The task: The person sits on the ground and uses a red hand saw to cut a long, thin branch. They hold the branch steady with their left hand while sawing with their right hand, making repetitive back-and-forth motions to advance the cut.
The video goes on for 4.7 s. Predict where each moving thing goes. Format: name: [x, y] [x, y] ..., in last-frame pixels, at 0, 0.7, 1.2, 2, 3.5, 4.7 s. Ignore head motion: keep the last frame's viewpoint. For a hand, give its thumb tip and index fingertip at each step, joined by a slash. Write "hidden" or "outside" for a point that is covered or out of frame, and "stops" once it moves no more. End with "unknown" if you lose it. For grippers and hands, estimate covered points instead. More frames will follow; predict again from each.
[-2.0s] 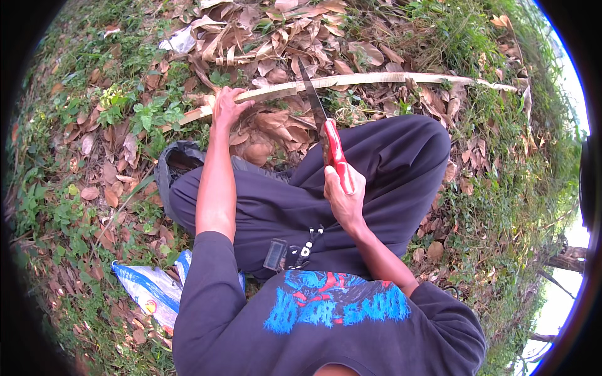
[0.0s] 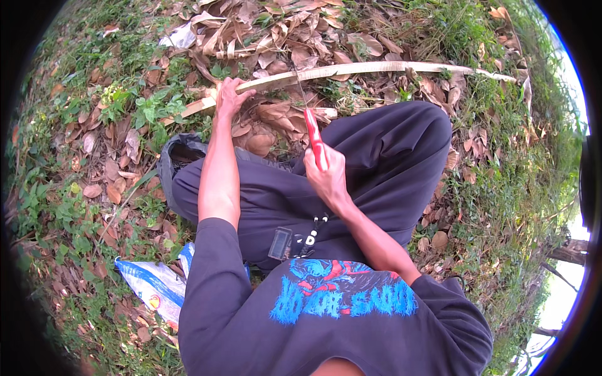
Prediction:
red-handled hand saw: [309, 115] [309, 102] [308, 106] [306, 95] [308, 106] [312, 121]
right hand: [309, 150]/[314, 158] [310, 133]/[314, 143] [309, 138]/[313, 148] [304, 127]/[308, 135] [303, 142]/[307, 150] [312, 154]/[315, 161]

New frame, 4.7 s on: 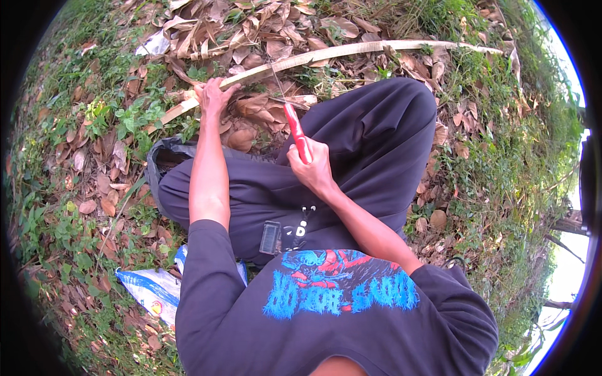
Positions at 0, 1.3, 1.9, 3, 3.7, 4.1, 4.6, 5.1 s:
red-handled hand saw: [289, 109] [268, 116] [302, 97] [289, 99] [282, 88] [286, 103] [280, 106] [281, 109]
long thin pale branch: [327, 54] [311, 57] [325, 55] [316, 57] [319, 55] [322, 56] stops
right hand: [292, 143]/[297, 149] [278, 155]/[282, 160] [305, 137]/[310, 146] [295, 129]/[302, 137] [287, 119]/[293, 127] [289, 137]/[294, 145] [283, 139]/[287, 145] [283, 143]/[288, 150]

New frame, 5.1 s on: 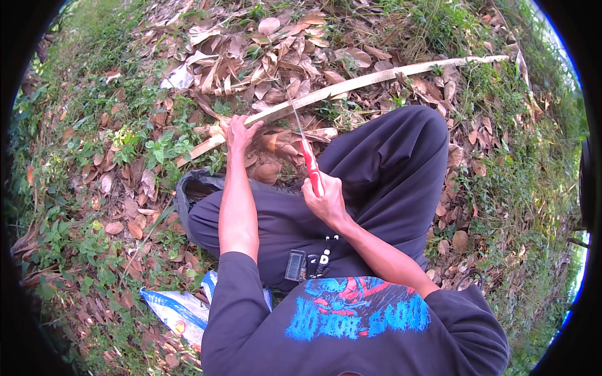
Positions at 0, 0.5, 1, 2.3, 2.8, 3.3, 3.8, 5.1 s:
red-handled hand saw: [305, 144] [301, 130] [301, 123] [299, 123] [300, 124] [308, 136] [302, 122] [304, 127]
right hand: [308, 176]/[313, 182] [303, 166]/[307, 171] [303, 154]/[308, 159] [300, 153]/[304, 158] [302, 156]/[308, 162] [308, 174]/[314, 179] [304, 153]/[311, 158] [309, 159]/[314, 165]

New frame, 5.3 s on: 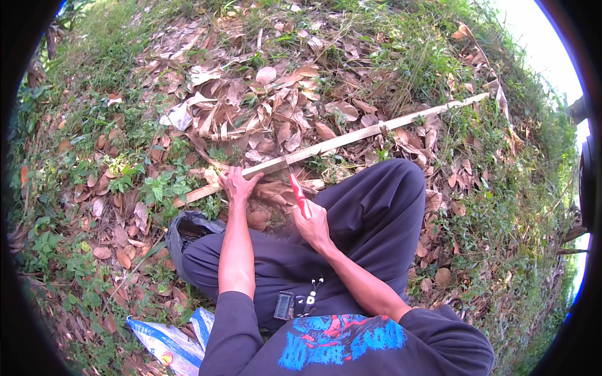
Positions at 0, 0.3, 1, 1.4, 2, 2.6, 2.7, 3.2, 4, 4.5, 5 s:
red-handled hand saw: [292, 178] [285, 204] [317, 186] [319, 185] [319, 182] [317, 191] [318, 192] [325, 184] [298, 189] [296, 181] [293, 192]
left hand: [263, 175]/[242, 171] [262, 170]/[240, 168] [262, 169]/[241, 165] [258, 174]/[239, 161] [258, 171]/[241, 159] [256, 184]/[241, 168] [256, 184]/[243, 169] [246, 175]/[241, 164] [251, 177]/[243, 161] [253, 173]/[243, 159] [250, 171]/[243, 159]
right hand: [296, 207]/[301, 212] [295, 239]/[299, 241] [320, 219]/[322, 227] [323, 218]/[327, 228] [322, 215]/[325, 224] [322, 225]/[325, 234] [322, 226]/[326, 235] [326, 220]/[329, 230] [301, 223]/[305, 228] [298, 214]/[303, 219] [297, 228]/[302, 234]

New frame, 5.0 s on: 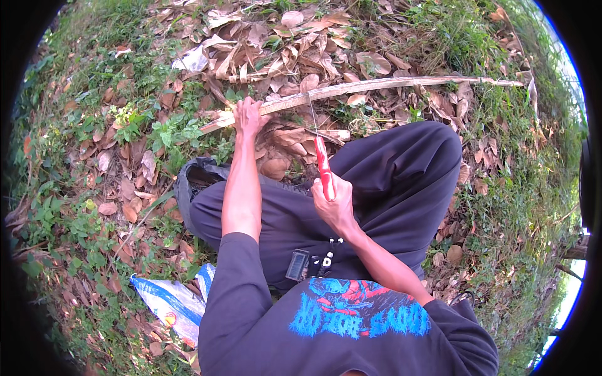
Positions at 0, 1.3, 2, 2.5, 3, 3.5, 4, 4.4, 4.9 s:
red-handled hand saw: [318, 141] [318, 113] [324, 134] [323, 132] [324, 139] [324, 138] [326, 142] [322, 133] [318, 128]
long thin pale branch: [361, 86] [354, 88] [345, 90] [344, 91] [341, 91] [339, 90] [344, 91] [350, 90] [360, 87]
right hand: [319, 181]/[325, 189] [319, 145]/[323, 154] [327, 167]/[330, 176] [329, 164]/[331, 174] [331, 170]/[334, 179] [332, 168]/[335, 178] [335, 176]/[337, 185] [328, 168]/[331, 180] [318, 164]/[323, 172]

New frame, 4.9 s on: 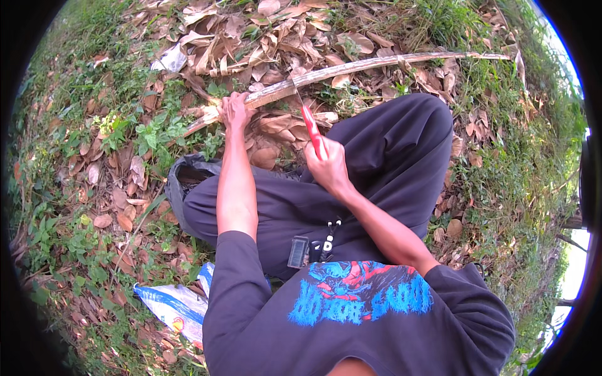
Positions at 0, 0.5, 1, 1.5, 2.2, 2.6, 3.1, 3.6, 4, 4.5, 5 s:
red-handled hand saw: [305, 111] [303, 104] [304, 108] [307, 105] [308, 133] [324, 119] [315, 110] [311, 115] [304, 104] [308, 103] [308, 121]
long thin pale branch: [344, 69] [345, 69] [342, 68] [342, 70] [331, 73] [334, 70] stops
right hand: [308, 148]/[314, 155] [302, 141]/[307, 149] [307, 145]/[312, 153] [311, 138]/[316, 148] [315, 168]/[321, 178] [333, 159]/[335, 170] [323, 143]/[326, 153] [317, 151]/[322, 160] [310, 134]/[313, 144] [313, 133]/[317, 143] [312, 155]/[318, 164]

